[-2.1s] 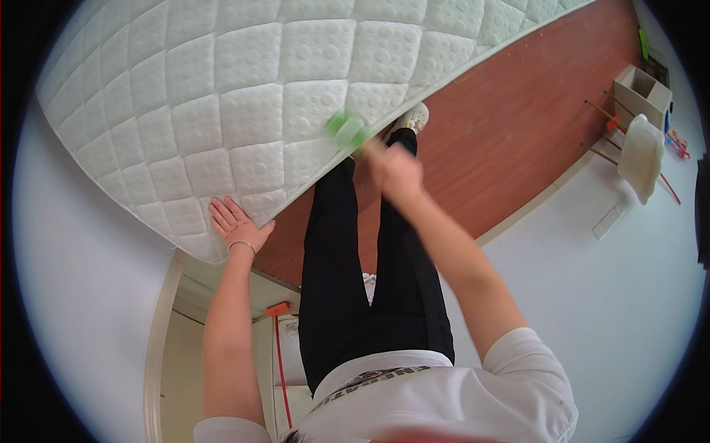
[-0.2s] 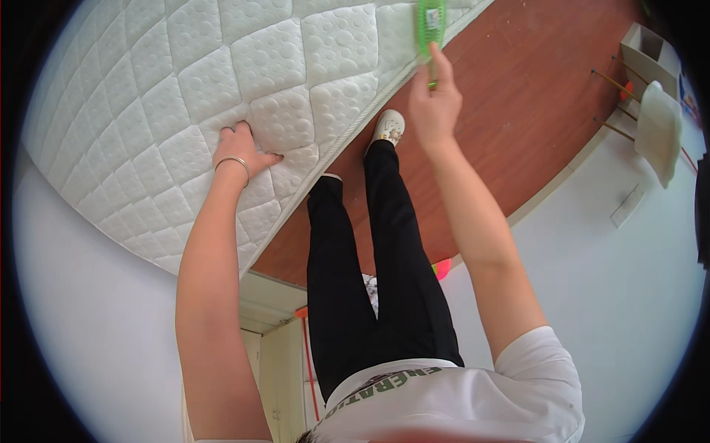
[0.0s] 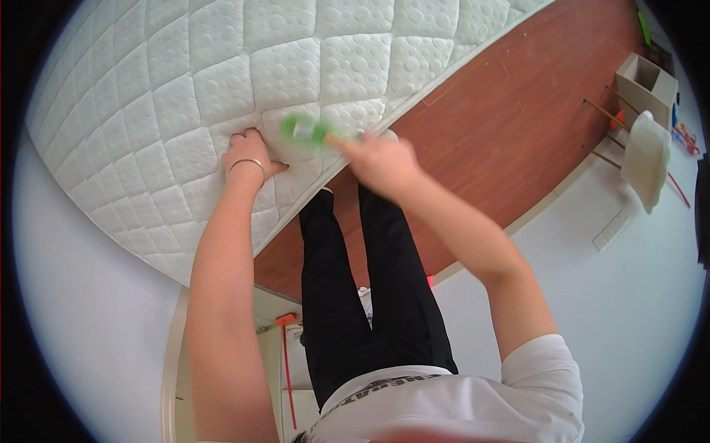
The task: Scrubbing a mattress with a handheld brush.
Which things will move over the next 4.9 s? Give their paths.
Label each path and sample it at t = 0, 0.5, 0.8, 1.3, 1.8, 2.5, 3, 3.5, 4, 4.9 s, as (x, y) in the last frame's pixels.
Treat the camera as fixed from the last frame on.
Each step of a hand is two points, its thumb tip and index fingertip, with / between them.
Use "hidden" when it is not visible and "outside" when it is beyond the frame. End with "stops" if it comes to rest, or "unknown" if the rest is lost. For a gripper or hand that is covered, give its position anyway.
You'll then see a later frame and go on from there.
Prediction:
green handheld scrub brush: (309, 132) outside (300, 42) outside outside outside outside (148, 89) (120, 43) hidden
left hand: (282, 167)/(250, 134) (287, 166)/(256, 133) (293, 167)/(262, 135) (300, 165)/(273, 137) (301, 162)/(282, 141) (237, 143)/(224, 136) (160, 116)/(153, 145) unknown
right hand: (359, 156)/(340, 138) (409, 9)/(406, 11) (348, 68)/(332, 57) outside (275, 14)/(281, 13) outside outside (177, 20)/(164, 22) (142, 28)/(132, 28) outside

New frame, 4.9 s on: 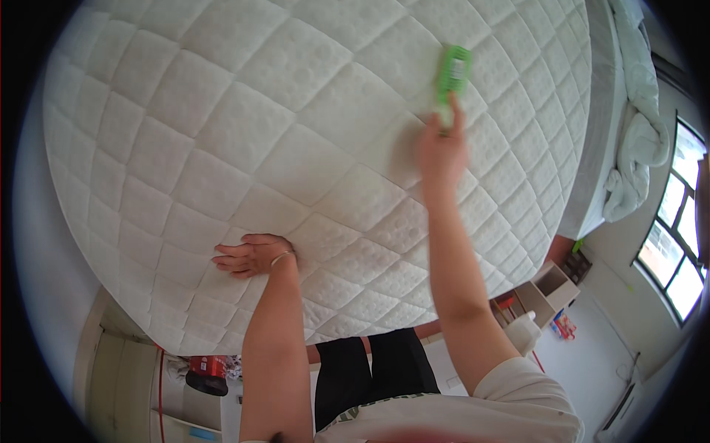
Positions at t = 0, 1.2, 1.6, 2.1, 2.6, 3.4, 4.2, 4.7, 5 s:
green handheld scrub brush: (454, 75) (384, 47) (333, 193) (350, 267) (400, 235) (438, 239) (464, 235) (479, 210) (468, 265)
left hand: (241, 235)/(215, 247) (231, 237)/(207, 247) (230, 236)/(207, 246) (227, 233)/(203, 244) (350, 270)/(334, 260) (404, 231)/(423, 216) (440, 220)/(451, 210) (452, 223)/(461, 210) (446, 268)/(461, 256)
right hand: (408, 127)/(419, 95) (394, 115)/(400, 82) (383, 220)/(378, 199) (396, 267)/(381, 257) (398, 280)/(409, 251) (495, 260)/(509, 260) stops

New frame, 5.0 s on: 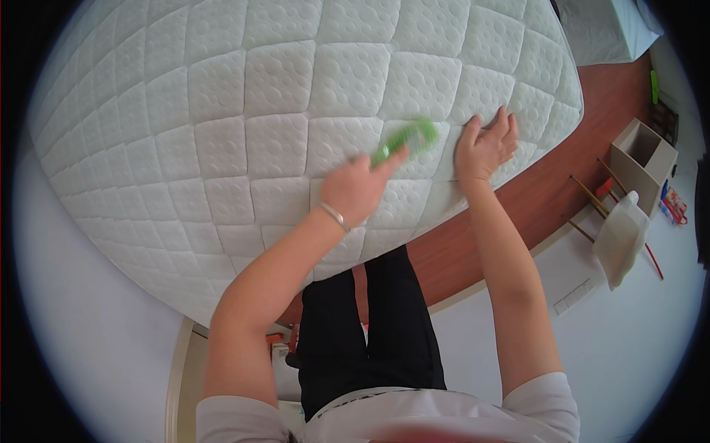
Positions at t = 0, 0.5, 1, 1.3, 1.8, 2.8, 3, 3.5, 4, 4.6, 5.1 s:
green handheld scrub brush: (407, 143) (426, 151) (395, 125) (438, 189) (393, 199) (254, 259) (370, 237) (345, 243) (296, 288) (354, 257) (417, 217)
left hand: (365, 161)/(382, 134) (376, 171)/(381, 140) (374, 170)/(375, 144) (390, 205)/(399, 183) (351, 225)/(355, 205) (294, 262)/(269, 254) (356, 264)/(347, 248) (355, 268)/(341, 257) (336, 274)/(318, 272) (379, 265)/(358, 262) (417, 240)/(408, 229)
right hand: (478, 122)/(509, 110) (530, 146)/(507, 157) (532, 145)/(508, 153) (530, 143)/(509, 152) (529, 141)/(508, 149) (527, 126)/(508, 134) (526, 124)/(509, 132) (526, 117)/(511, 124) (522, 112)/(508, 121) (517, 106)/(504, 115) (526, 120)/(510, 126)

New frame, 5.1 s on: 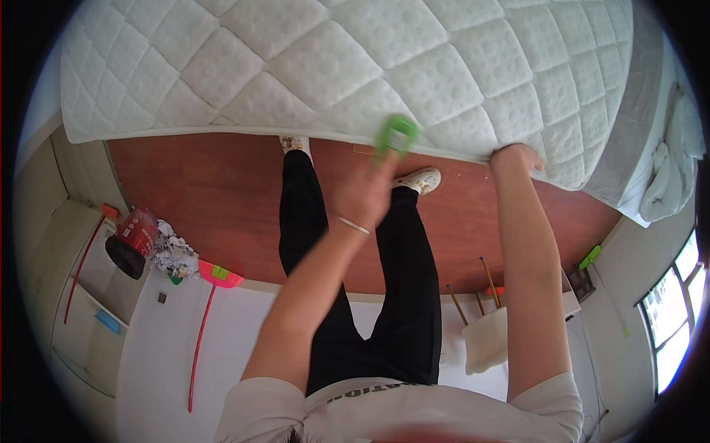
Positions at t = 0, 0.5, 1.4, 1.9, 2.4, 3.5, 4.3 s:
green handheld scrub brush: (394, 141) (433, 139) (463, 141) (370, 123) (425, 122) (545, 112) (535, 115)
left hand: (370, 169)/(374, 145) (408, 169)/(409, 142) (441, 170)/(441, 143) (414, 158)/(401, 136) (459, 162)/(447, 132) (532, 153)/(542, 120) (427, 44)/(403, 16)
right hand: (541, 150)/(514, 151) (586, 161)/(581, 173) (585, 157)/(575, 165) (585, 157)/(576, 164) (583, 155)/(573, 163) (577, 152)/(567, 162) (520, 149)/(536, 126)

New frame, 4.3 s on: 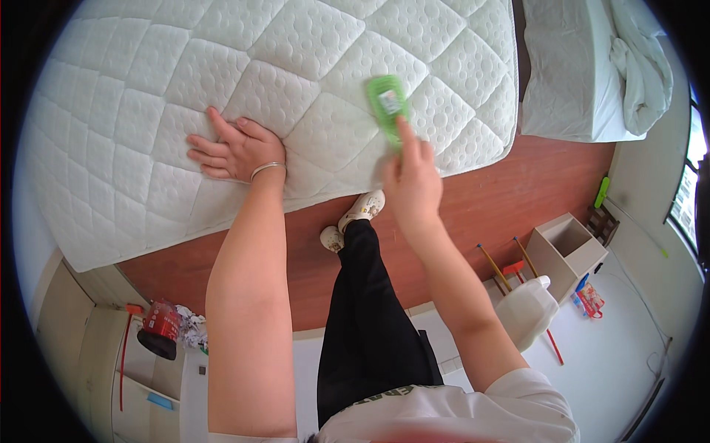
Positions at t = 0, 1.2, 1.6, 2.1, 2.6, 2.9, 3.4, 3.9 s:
green handheld scrub brush: (390, 110) outside (479, 7) (392, 47) (422, 77) (473, 144) (482, 160) (353, 178)
left hand: (240, 117)/(209, 109) (249, 120)/(215, 117) (246, 122)/(214, 119) (241, 126)/(210, 123) (242, 115)/(210, 113) (222, 122)/(190, 120) (222, 121)/(194, 116) (219, 116)/(190, 112)
right hand: (390, 157)/(395, 122) (350, 58)/(330, 41) (444, 38)/(446, 40) (365, 99)/(382, 72) (394, 123)/(396, 122) (439, 167)/(459, 147) (459, 180)/(478, 167) (365, 220)/(359, 195)

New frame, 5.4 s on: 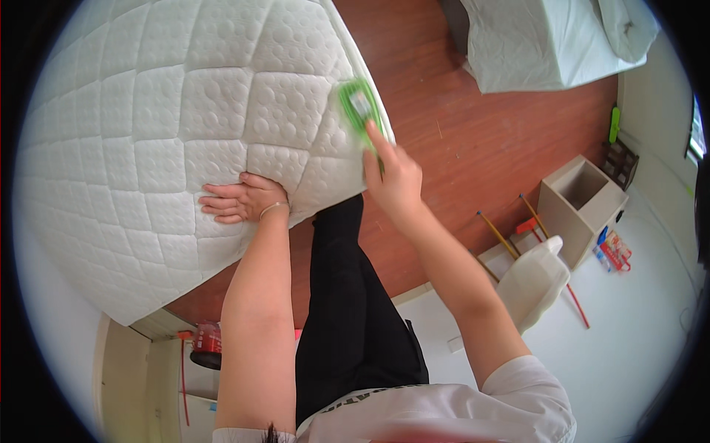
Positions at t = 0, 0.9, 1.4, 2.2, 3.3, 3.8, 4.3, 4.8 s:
green handheld scrub brush: (362, 111) (308, 167) (298, 113) (316, 143) outside outside outside (204, 54)
left hand: (241, 173)/(204, 190) (256, 181)/(219, 196) (283, 171)/(255, 197) unknown
right hand: (370, 155)/(370, 125) (361, 154)/(321, 153) (353, 77)/(313, 95) (365, 108)/(329, 130) outside outside outside (249, 32)/(239, 31)

